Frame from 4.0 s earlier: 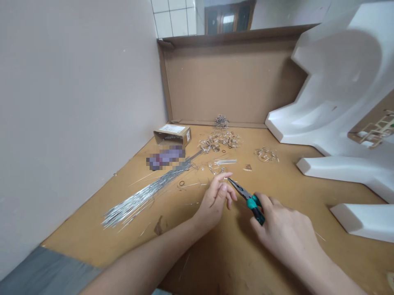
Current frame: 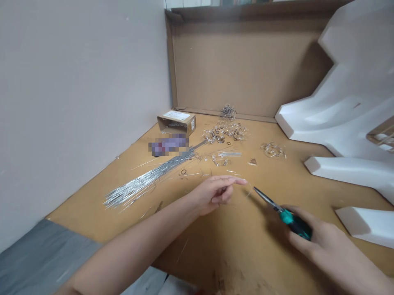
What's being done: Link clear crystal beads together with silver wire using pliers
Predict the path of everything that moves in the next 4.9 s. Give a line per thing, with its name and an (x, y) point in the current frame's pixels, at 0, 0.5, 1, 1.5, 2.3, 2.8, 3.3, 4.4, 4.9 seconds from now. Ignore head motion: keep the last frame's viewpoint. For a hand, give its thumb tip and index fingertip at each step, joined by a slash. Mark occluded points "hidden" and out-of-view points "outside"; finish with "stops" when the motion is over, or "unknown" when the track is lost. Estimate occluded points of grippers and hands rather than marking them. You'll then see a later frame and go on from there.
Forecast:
green-handled needle-nose pliers: (286, 216) (261, 200) (269, 200) (269, 200) (269, 200) (264, 202) (273, 201) (262, 205) (262, 206)
piece of silver wire: (250, 188) (243, 184) (240, 191) (243, 188) (235, 188) (242, 181) (241, 176) (234, 174) (234, 174)
left hand: (234, 181)/(247, 184) (235, 181)/(247, 186) (237, 180)/(242, 178) (242, 183)/(241, 190) (229, 172)/(247, 173) (227, 167)/(249, 172) (231, 173)/(244, 164) (229, 169)/(232, 160) (231, 171)/(233, 161)
right hand: (290, 229)/(281, 210) (258, 204)/(257, 192) (244, 200)/(240, 200) (256, 190)/(252, 190) (240, 198)/(238, 206) (269, 214)/(272, 193) (280, 215)/(279, 208) (267, 216)/(266, 206) (264, 216)/(264, 207)

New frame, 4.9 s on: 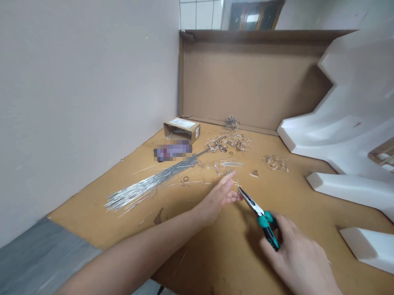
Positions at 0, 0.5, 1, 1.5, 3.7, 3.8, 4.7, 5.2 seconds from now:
green-handled needle-nose pliers: (264, 220) (267, 224) (276, 226) (268, 225) hidden (290, 233) (295, 215) (295, 215)
piece of silver wire: (236, 184) (238, 187) (236, 186) (237, 187) (247, 210) (246, 208) (244, 223) (244, 225)
left hand: (234, 181)/(235, 172) (243, 196)/(239, 174) (237, 193)/(234, 169) (235, 195)/(238, 169) (243, 214)/(247, 213) (241, 209)/(242, 209) (252, 212)/(249, 206) (245, 205)/(245, 204)
right hand: (266, 231)/(266, 222) (270, 240)/(264, 223) (280, 241)/(275, 226) (274, 242)/(263, 229) unknown

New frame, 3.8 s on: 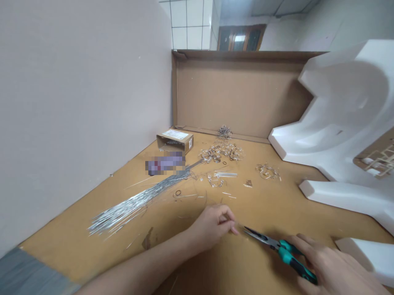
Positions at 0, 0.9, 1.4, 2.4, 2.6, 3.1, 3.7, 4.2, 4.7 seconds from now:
green-handled needle-nose pliers: (284, 251) (283, 234) (283, 234) (283, 234) (283, 234) (273, 239) (278, 240) (275, 210) (240, 211)
piece of silver wire: (239, 224) (238, 242) (238, 244) (242, 225) (230, 199) (228, 197) (227, 200) (222, 197) (217, 190)
left hand: (235, 225)/(235, 225) (245, 229)/(241, 222) (238, 221)/(238, 220) (236, 213)/(237, 217) (224, 198)/(227, 202) (223, 196)/(225, 203) (224, 197)/(225, 202) (221, 193)/(221, 199) (214, 186)/(214, 193)
right hand: (301, 269)/(281, 245) (250, 237)/(245, 242) (258, 232)/(253, 236) (251, 216)/(253, 223) (257, 212)/(257, 220) (288, 256)/(269, 224) (295, 266)/(283, 230) (308, 225)/(276, 212) (247, 223)/(246, 209)

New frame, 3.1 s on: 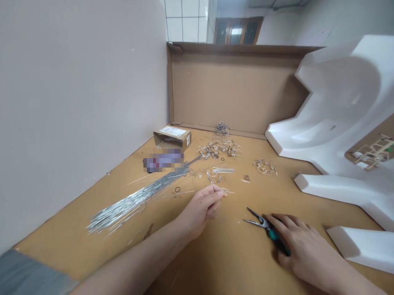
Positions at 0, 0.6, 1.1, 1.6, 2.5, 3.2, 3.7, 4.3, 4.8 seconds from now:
green-handled needle-nose pliers: (271, 230) (276, 231) (274, 202) (240, 205) (236, 210) (245, 213) (246, 212) (243, 213) (242, 213)
piece of silver wire: (228, 192) (227, 195) (222, 192) (217, 185) (216, 184) (221, 189) stops
left hand: (223, 192)/(225, 197) (224, 192)/(225, 197) (221, 188)/(221, 194) (214, 182)/(214, 188) (217, 183)/(217, 189) (221, 185)/(220, 190) (220, 188)/(223, 192) stops
right hand: (285, 245)/(266, 216) (291, 254)/(280, 221) (305, 216)/(274, 205) (246, 217)/(245, 203) (245, 223)/(241, 208) (257, 233)/(240, 223) (253, 230)/(241, 215) (253, 230)/(247, 228) (250, 227)/(249, 228)

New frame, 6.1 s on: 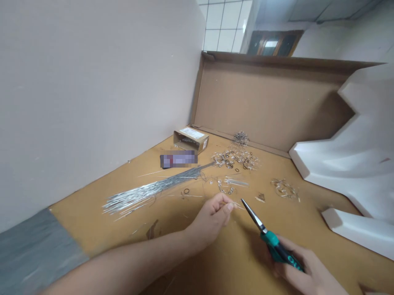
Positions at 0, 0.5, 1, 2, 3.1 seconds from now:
green-handled needle-nose pliers: (270, 238) (266, 242) (264, 242) (264, 240) (264, 226)
piece of silver wire: (236, 205) (235, 204) (235, 203) (235, 203) (253, 240)
left hand: (234, 203)/(233, 211) (231, 206)/(230, 214) (231, 209)/(232, 216) (231, 210)/(231, 215) (243, 243)/(246, 244)
right hand: (276, 263)/(275, 266) (273, 270)/(266, 266) (269, 264)/(256, 256) (270, 264)/(260, 257) (260, 222)/(264, 212)

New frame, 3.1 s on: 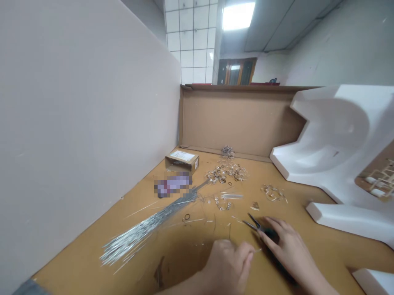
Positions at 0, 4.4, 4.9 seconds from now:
right hand: (260, 231)/(262, 220) (192, 173)/(194, 169) (191, 174)/(193, 172)

